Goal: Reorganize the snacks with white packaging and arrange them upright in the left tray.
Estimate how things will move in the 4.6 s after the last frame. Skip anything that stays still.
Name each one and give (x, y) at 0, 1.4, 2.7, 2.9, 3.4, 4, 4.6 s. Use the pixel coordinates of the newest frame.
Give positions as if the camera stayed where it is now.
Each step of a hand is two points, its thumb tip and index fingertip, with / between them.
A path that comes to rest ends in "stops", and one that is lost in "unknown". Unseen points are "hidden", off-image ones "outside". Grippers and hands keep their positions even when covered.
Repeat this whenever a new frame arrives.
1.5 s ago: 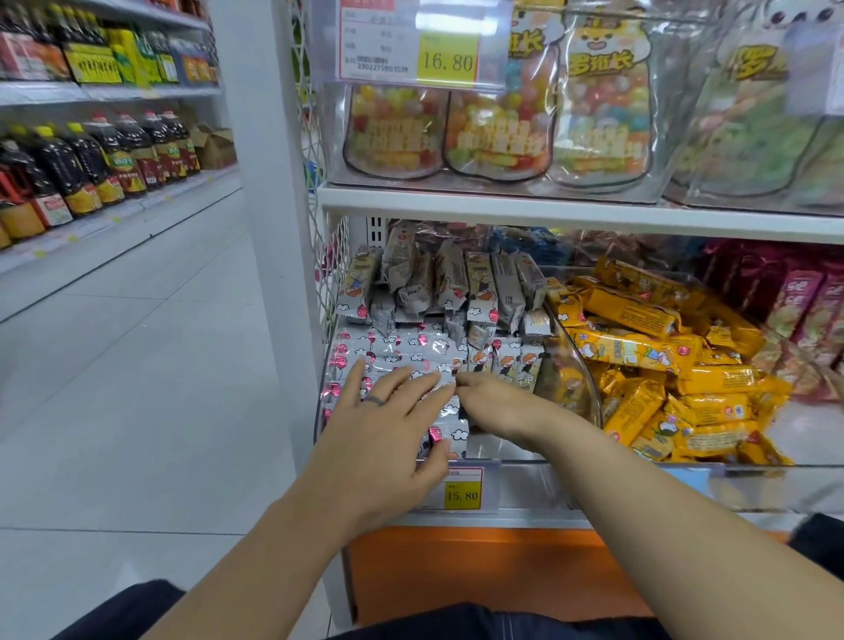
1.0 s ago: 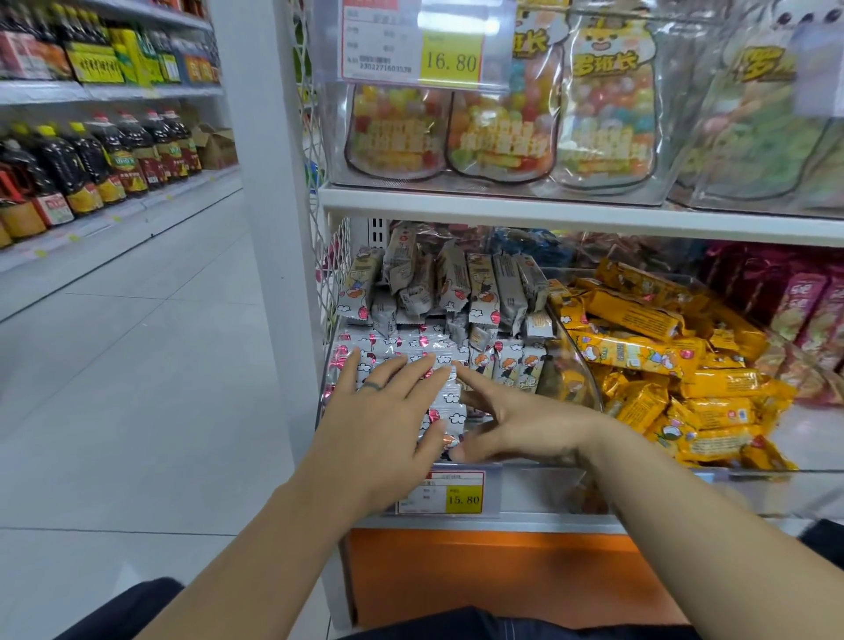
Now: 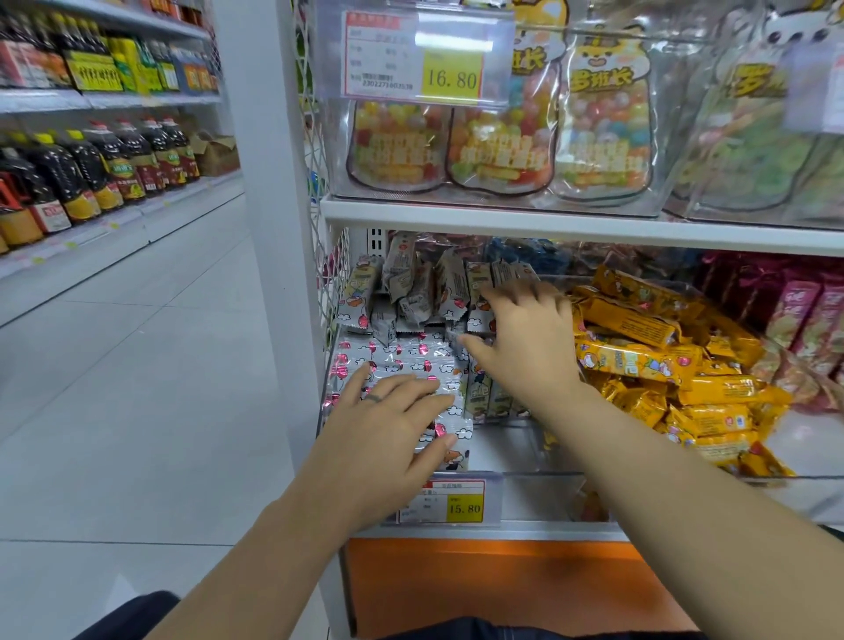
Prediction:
white snack packet: (505, 280) (529, 315) (621, 407) (582, 422) (528, 461) (527, 471) (527, 471)
white snack packet: (452, 284) (462, 300) (493, 417) (502, 438) (484, 439) (489, 458) (489, 458)
left hand: (450, 432)/(445, 407) (457, 333)/(445, 300) (503, 418)/(514, 375) (501, 447)/(534, 420) (513, 456)/(514, 407) (523, 451)/(527, 423) (524, 451)/(526, 424)
right hand: (458, 335)/(483, 294) (553, 330)/(550, 321) (623, 398)/(609, 351) (591, 407)/(551, 368) (528, 453)/(502, 401) (523, 356)/(516, 313) (525, 323)/(532, 321)

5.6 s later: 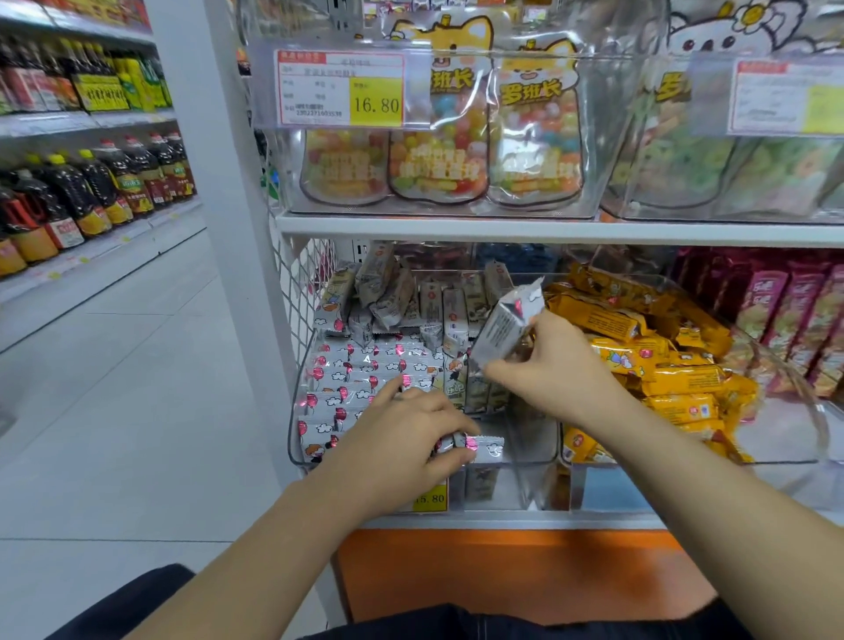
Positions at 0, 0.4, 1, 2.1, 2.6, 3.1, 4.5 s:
white snack packet: (506, 325) (479, 358) (450, 393) hidden hidden hidden hidden
white snack packet: (498, 281) (498, 281) (498, 281) (526, 330) (483, 352) (450, 398) hidden
left hand: (482, 440)/(489, 416) (460, 433)/(450, 416) (450, 410)/(466, 399) (448, 412)/(465, 398) (442, 412)/(455, 400) (432, 401)/(454, 385) (433, 405)/(454, 391)
right hand: (476, 362)/(487, 336) (444, 391)/(499, 395) (453, 390)/(445, 392) (551, 345)/(526, 331) (469, 364)/(468, 322) (447, 392)/(443, 404) (565, 357)/(540, 337)

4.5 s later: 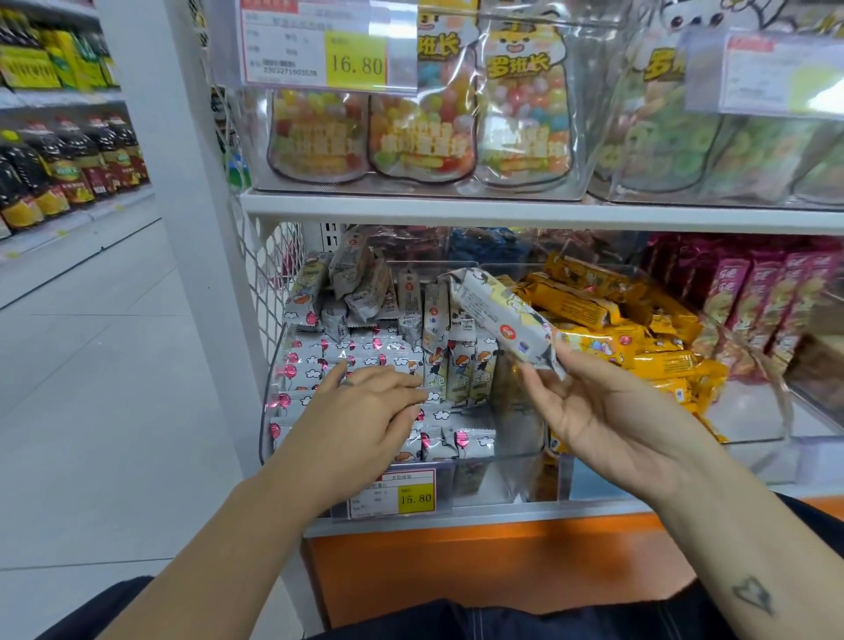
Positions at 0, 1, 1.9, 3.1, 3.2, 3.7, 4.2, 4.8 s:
white snack packet: (506, 318) (425, 362) hidden hidden hidden hidden hidden hidden
white snack packet: (437, 311) (437, 311) (456, 338) (472, 365) (482, 386) (454, 412) hidden hidden
white snack packet: (462, 310) (462, 310) (462, 310) (462, 310) (462, 310) (464, 295) (447, 298) (476, 326)
left hand: (418, 400)/(437, 384) (419, 397)/(436, 359) (414, 346)/(426, 321) (481, 357)/(478, 319) (500, 386)/(499, 356) (485, 398)/(473, 416) (437, 326)/(431, 297) (454, 360)/(463, 305)
right hand: (561, 343)/(527, 326) (433, 360)/(429, 343) (477, 353)/(475, 354) (507, 365)/(512, 350) (510, 370)/(509, 354) (462, 330)/(440, 294) (472, 349)/(458, 328) (480, 336)/(476, 304)

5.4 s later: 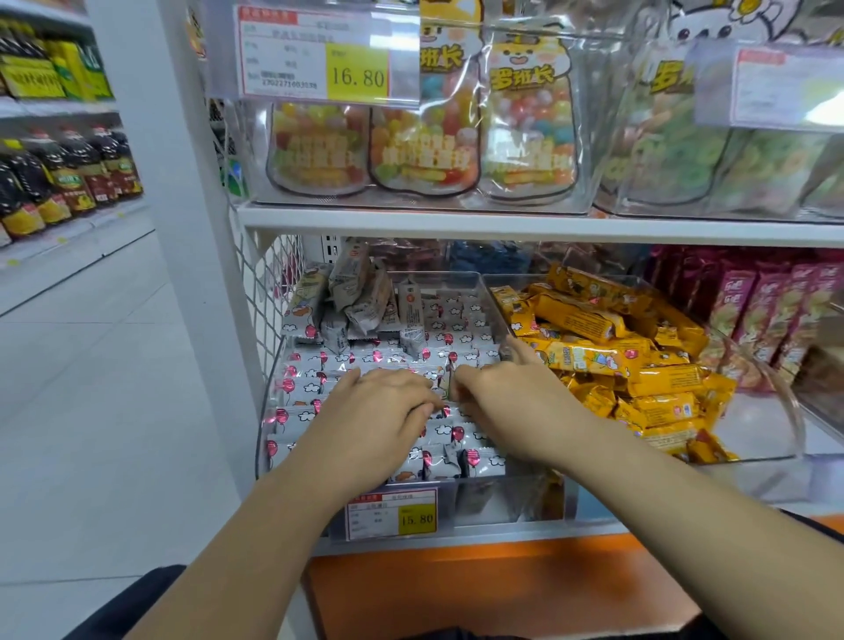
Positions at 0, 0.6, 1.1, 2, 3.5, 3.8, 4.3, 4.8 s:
white snack packet: (411, 315) (405, 309) (441, 346) (458, 361) hidden hidden hidden hidden
white snack packet: hidden hidden hidden hidden (385, 297) (410, 317) (526, 376) (568, 360)
white snack packet: hidden hidden hidden hidden (360, 275) (387, 295) (511, 326) (473, 338)
left hand: (431, 393)/(450, 392) (399, 379)/(413, 361) (410, 333)/(377, 286) (422, 356)/(443, 314) (370, 324)/(367, 269) (402, 355)/(404, 317) (555, 417)/(543, 365) (459, 354)/(445, 310)
right hand: (466, 391)/(454, 386) (409, 344)/(392, 333) (503, 370)/(469, 351) (458, 359)/(456, 325) (492, 376)/(481, 364) (500, 365)/(486, 345) (525, 334)/(516, 325) (577, 379)/(581, 336)

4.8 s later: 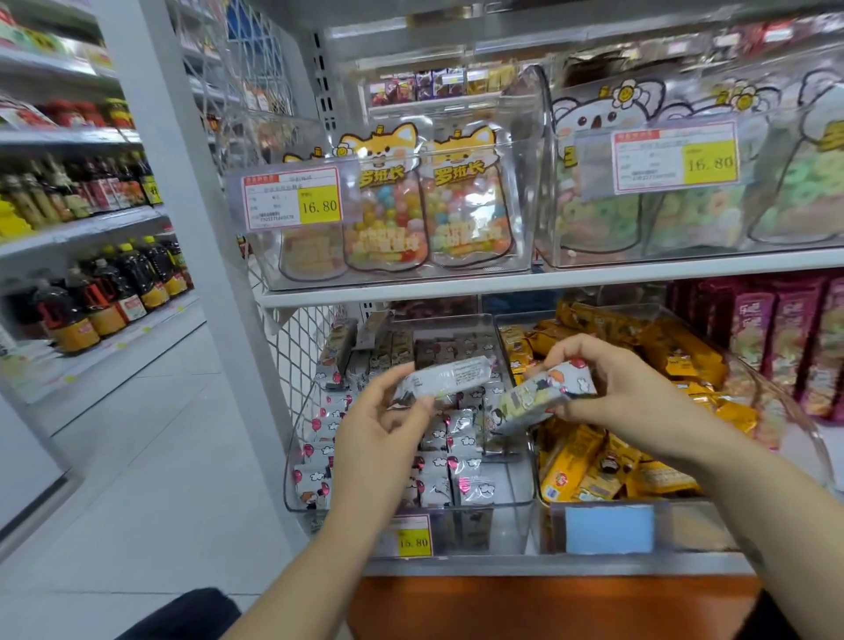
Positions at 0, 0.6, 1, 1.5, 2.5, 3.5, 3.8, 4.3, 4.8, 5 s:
white snack packet: (538, 396) (548, 370) (539, 372) (486, 413) (498, 423) stops
white snack packet: (446, 380) (459, 385) (437, 370) (413, 385) (555, 350) (581, 377) (587, 376) (594, 380) (594, 387) (599, 382)
left hand: (434, 394)/(421, 358) (444, 358)/(440, 365) (423, 368)/(444, 362) (419, 400)/(423, 384) (493, 445)/(498, 454) (484, 434)/(495, 442) (496, 467)/(497, 471) (469, 471)/(515, 486) (477, 472)/(507, 482) (507, 465)/(509, 472)
right hand: (550, 413)/(540, 375) (549, 375)/(558, 363) (537, 371)/(553, 323) (472, 399)/(472, 363) (536, 337)/(550, 299) (561, 368)/(572, 319) (565, 365)/(578, 317) (574, 370)/(589, 324) (573, 376)/(585, 329) (580, 370)/(592, 322)

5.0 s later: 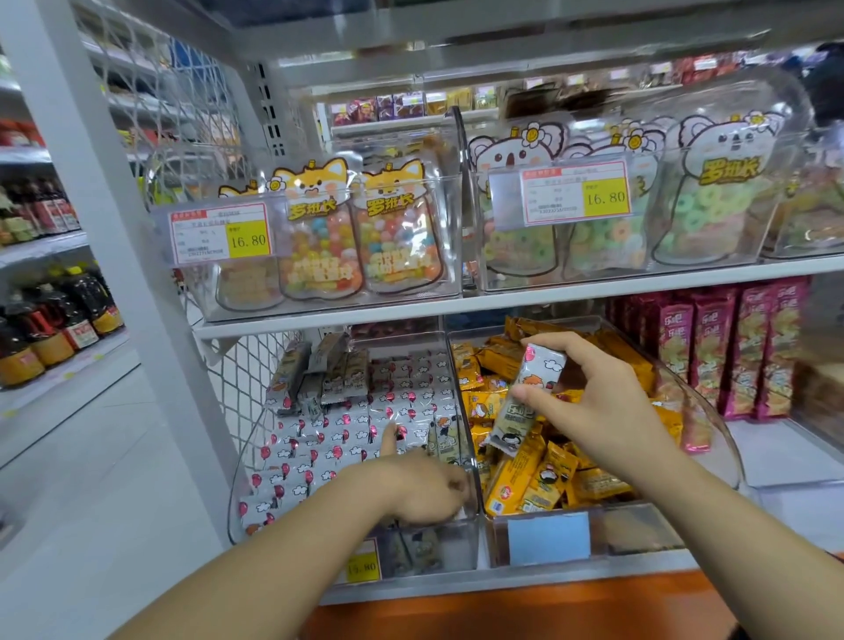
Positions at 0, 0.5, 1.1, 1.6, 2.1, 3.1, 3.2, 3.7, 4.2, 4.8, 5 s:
white snack packet: (447, 439) (441, 448) (420, 442) hidden hidden hidden hidden hidden hidden hidden hidden
white snack packet: (525, 400) (507, 391) (457, 432) (445, 456) (446, 477) (439, 482) (439, 482) hidden hidden hidden hidden
white snack packet: hidden (333, 378) (333, 378) (333, 378) (333, 378) (331, 364) (331, 363) (380, 423) (382, 449) (384, 386) (422, 416)
white snack packet: hidden (356, 373) (356, 373) (356, 373) (356, 373) (355, 361) (355, 361) (379, 402) (385, 411) (439, 388) (469, 406)
left hand: (455, 482)/(459, 488) (440, 433)/(447, 415) (415, 448)/(420, 435) (411, 438)/(415, 432) (412, 438)/(417, 419) (343, 393)/(367, 350) (346, 399)/(368, 363) (356, 442)/(398, 391) (386, 417)/(383, 381) (399, 374)/(365, 328) (428, 402)/(400, 366)
right hand: (510, 388)/(518, 343) (493, 384)/(504, 335) (440, 424)/(439, 380) (436, 425)/(427, 399) (435, 442)/(435, 416) (433, 419)/(433, 407) (431, 419)/(431, 406) (414, 432)/(406, 413) (381, 416)/(395, 368) (421, 363)/(440, 346) (450, 380)/(469, 355)

